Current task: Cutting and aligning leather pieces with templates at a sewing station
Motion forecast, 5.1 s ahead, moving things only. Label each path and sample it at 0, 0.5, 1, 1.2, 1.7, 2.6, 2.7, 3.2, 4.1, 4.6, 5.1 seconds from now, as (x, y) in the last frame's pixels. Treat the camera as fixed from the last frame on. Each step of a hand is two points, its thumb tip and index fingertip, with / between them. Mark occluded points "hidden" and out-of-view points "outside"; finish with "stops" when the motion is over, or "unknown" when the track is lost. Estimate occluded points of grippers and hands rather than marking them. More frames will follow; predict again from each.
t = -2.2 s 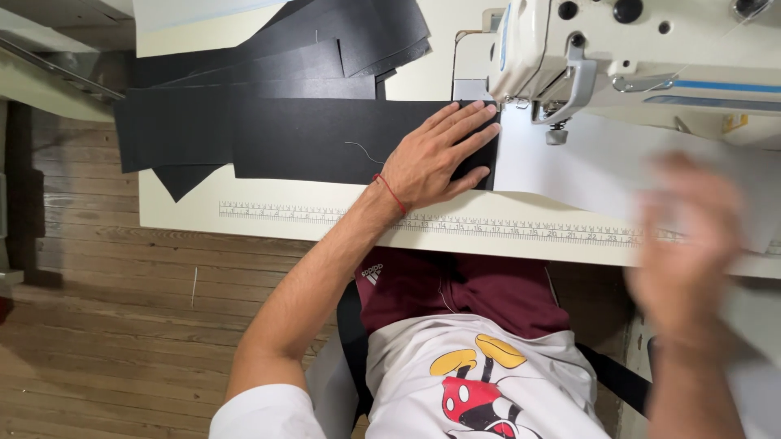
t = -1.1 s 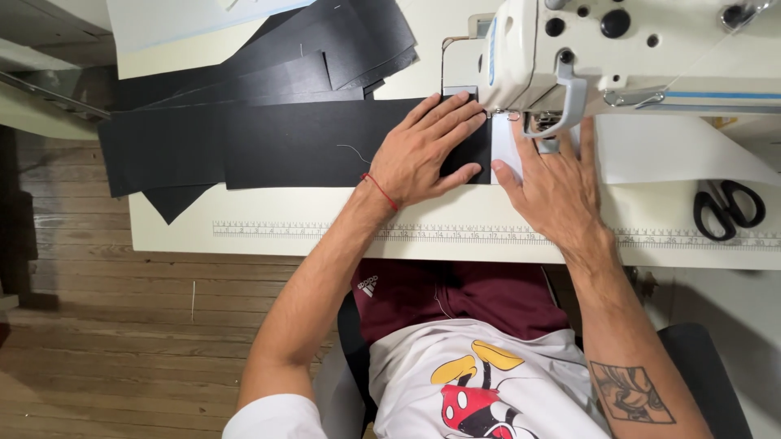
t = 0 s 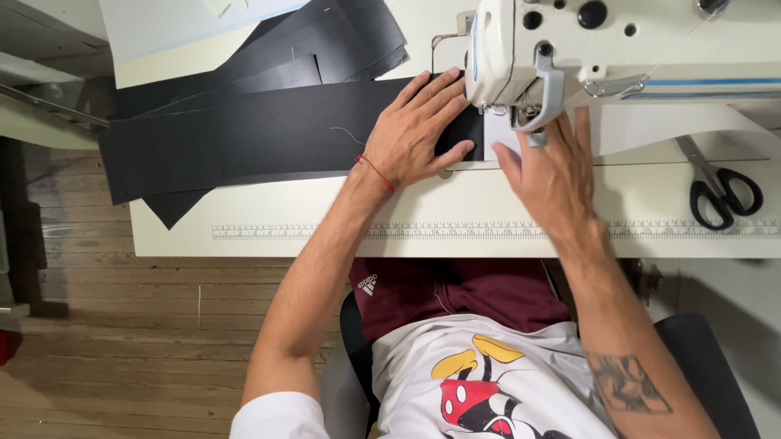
black leather strip with attached white panel: (354, 127) (354, 123) (352, 110) (351, 106) (348, 97) (345, 80) (347, 77) (344, 78) (333, 84) (334, 114) (306, 135)
black-handled scissors: (715, 185) (715, 185) (715, 185) (715, 185) (715, 185) (715, 185) (715, 185) (704, 186) (685, 188) (495, 261) (392, 149)
left hand: (474, 143)/(471, 93) (473, 134)/(478, 84) (476, 121)/(480, 69) (478, 122)/(482, 74) (477, 111)/(478, 65) (472, 96)/(480, 48) (474, 93)/(480, 43) (470, 88)/(482, 37) (453, 39)/(458, 28) outside/(336, 12) (283, 94)/(275, 70)
right hand: (494, 150)/(512, 109) (479, 185)/(481, 145) (479, 176)/(486, 131) (479, 173)/(485, 129) (481, 164)/(487, 121) unknown

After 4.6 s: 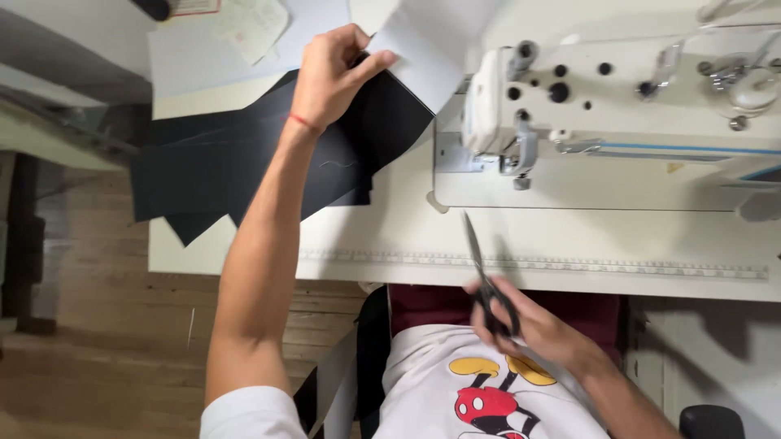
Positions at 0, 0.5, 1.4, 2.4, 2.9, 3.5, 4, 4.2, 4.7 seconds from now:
black leather strip with attached white panel: (348, 146) (323, 163) (311, 188) (337, 226) (337, 226) (308, 254) (213, 385) (235, 257) (298, 175)
black-handled scissors: (484, 280) (403, 175) (375, 255) (424, 268) (621, 214) (612, 209) stops
long white template panel: (305, 43) (305, 43) (305, 43) (305, 43) (305, 43) (305, 43) (305, 43) (305, 43) (259, 30)
left hand: (396, 52)/(357, 64) (308, 127)/(302, 107) (314, 181)/(307, 184) (334, 155)/(324, 156) (420, 63)/(413, 77) (357, 302)/(345, 312) (16, 384)/(34, 368) (63, 250)/(29, 243) (333, 193)/(322, 146)
right hand: (498, 300)/(467, 290) (409, 189)/(385, 185) (389, 259)/(363, 267) (427, 298)/(411, 273) (627, 242)/(634, 206) (381, 299)/(367, 219) (343, 327)/(350, 316) (368, 222)/(385, 221) (334, 17)/outside

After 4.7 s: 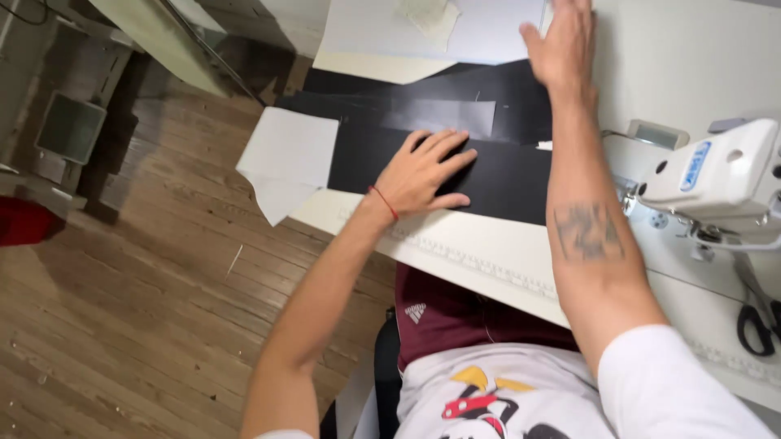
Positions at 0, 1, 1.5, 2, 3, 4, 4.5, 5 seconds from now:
black leather strip with attached white panel: (439, 174) (450, 199) stops
long white template panel: (458, 30) (498, 2) outside (529, 185) (82, 394) (267, 338) (270, 308) (335, 261)
torn handwritten paper note: (427, 17) (453, 30) (445, 97) (417, 120) stops
left hand: (471, 203)/(473, 155) (433, 29)/(426, 17) (436, 31)/outside (443, 179)/(394, 65) (79, 408)/(72, 401) (268, 341)/(270, 322) (281, 307)/(284, 297) (363, 280)/(370, 281)
right hand: (519, 36)/(548, 7) outside outside (679, 166)/(678, 158) (292, 393)/(291, 372) (454, 246)/(462, 240) (491, 207)/(494, 204) (545, 159)/(554, 149)

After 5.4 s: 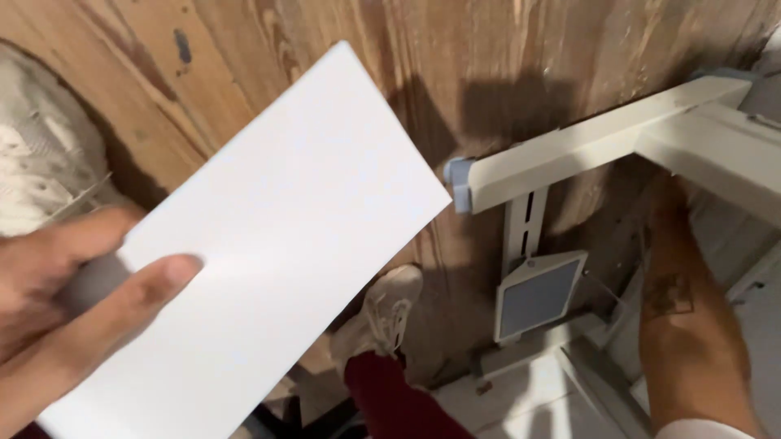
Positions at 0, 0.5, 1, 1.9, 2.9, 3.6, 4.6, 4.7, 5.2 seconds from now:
long white template panel: (250, 250) (310, 315) hidden hidden hidden hidden outside outside outside
left hand: (203, 274)/(232, 260) (188, 358)/(183, 401) unknown
right hand: (618, 186)/(629, 189) (493, 210)/(497, 203) (453, 287)/(449, 271) unknown

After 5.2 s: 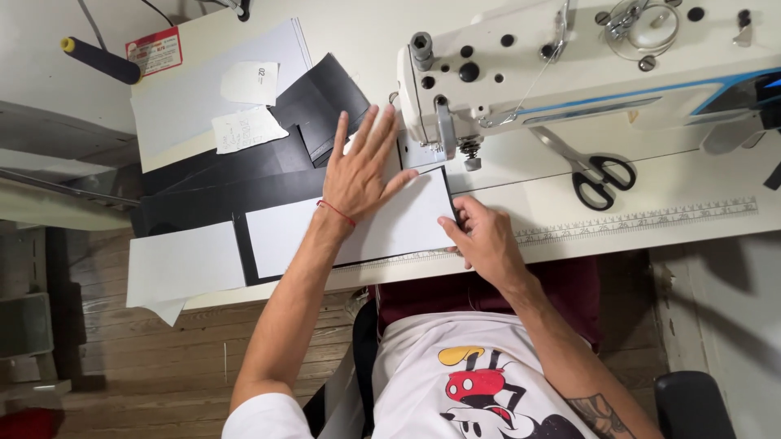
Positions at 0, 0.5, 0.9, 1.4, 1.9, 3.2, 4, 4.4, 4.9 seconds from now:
black leather strip with attached white panel: (345, 227) (343, 230) (346, 224) (346, 226) (341, 222) (341, 204) (339, 201) stops
long white template panel: (351, 223) (348, 224) (350, 218) (351, 220) (346, 217) (346, 198) (343, 196) stops
left hand: (424, 174)/(404, 123) (426, 174)/(428, 176) (429, 171)/(432, 172) (428, 169)/(434, 167) (429, 166)/(430, 161) (429, 149)/(421, 159) (427, 145)/(415, 157) (424, 143)/(410, 155) (443, 181)/(433, 150)
right hand: (442, 221)/(447, 218) (448, 228)/(452, 218) (454, 248)/(462, 218) (458, 229)/(460, 224) (451, 226)/(462, 203) (449, 219)/(446, 193) (446, 215)/(444, 189) (445, 214)/(443, 187) (446, 203)/(443, 194)

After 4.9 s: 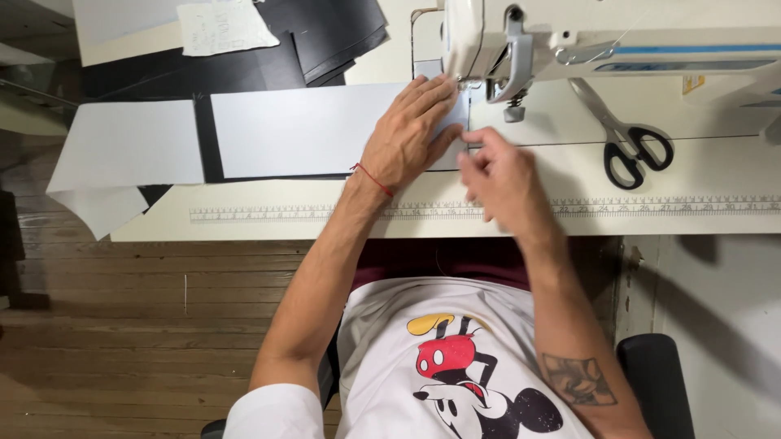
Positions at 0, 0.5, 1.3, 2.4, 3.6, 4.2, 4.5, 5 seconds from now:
black leather strip with attached white panel: (333, 134) (334, 134) (330, 135) (330, 135) (332, 125) (330, 113) (330, 105) (331, 95)
long white template panel: (340, 129) (343, 130) (338, 132) (340, 132) (339, 121) (338, 109) (338, 101) (338, 91)
left hand: (464, 130)/(458, 91) (467, 139)/(461, 89) (462, 141)/(459, 92) (460, 142)/(457, 95) (457, 147)/(457, 92) (455, 135)/(452, 89) (456, 128)/(446, 87) (456, 116)/(442, 81)
right hand: (464, 158)/(461, 146) (531, 96)/(517, 101) (693, 146)/(711, 128) (525, 207)/(527, 172) (471, 193)/(461, 160) (469, 184)/(461, 149) (470, 179)/(462, 142) (469, 166)/(464, 132)

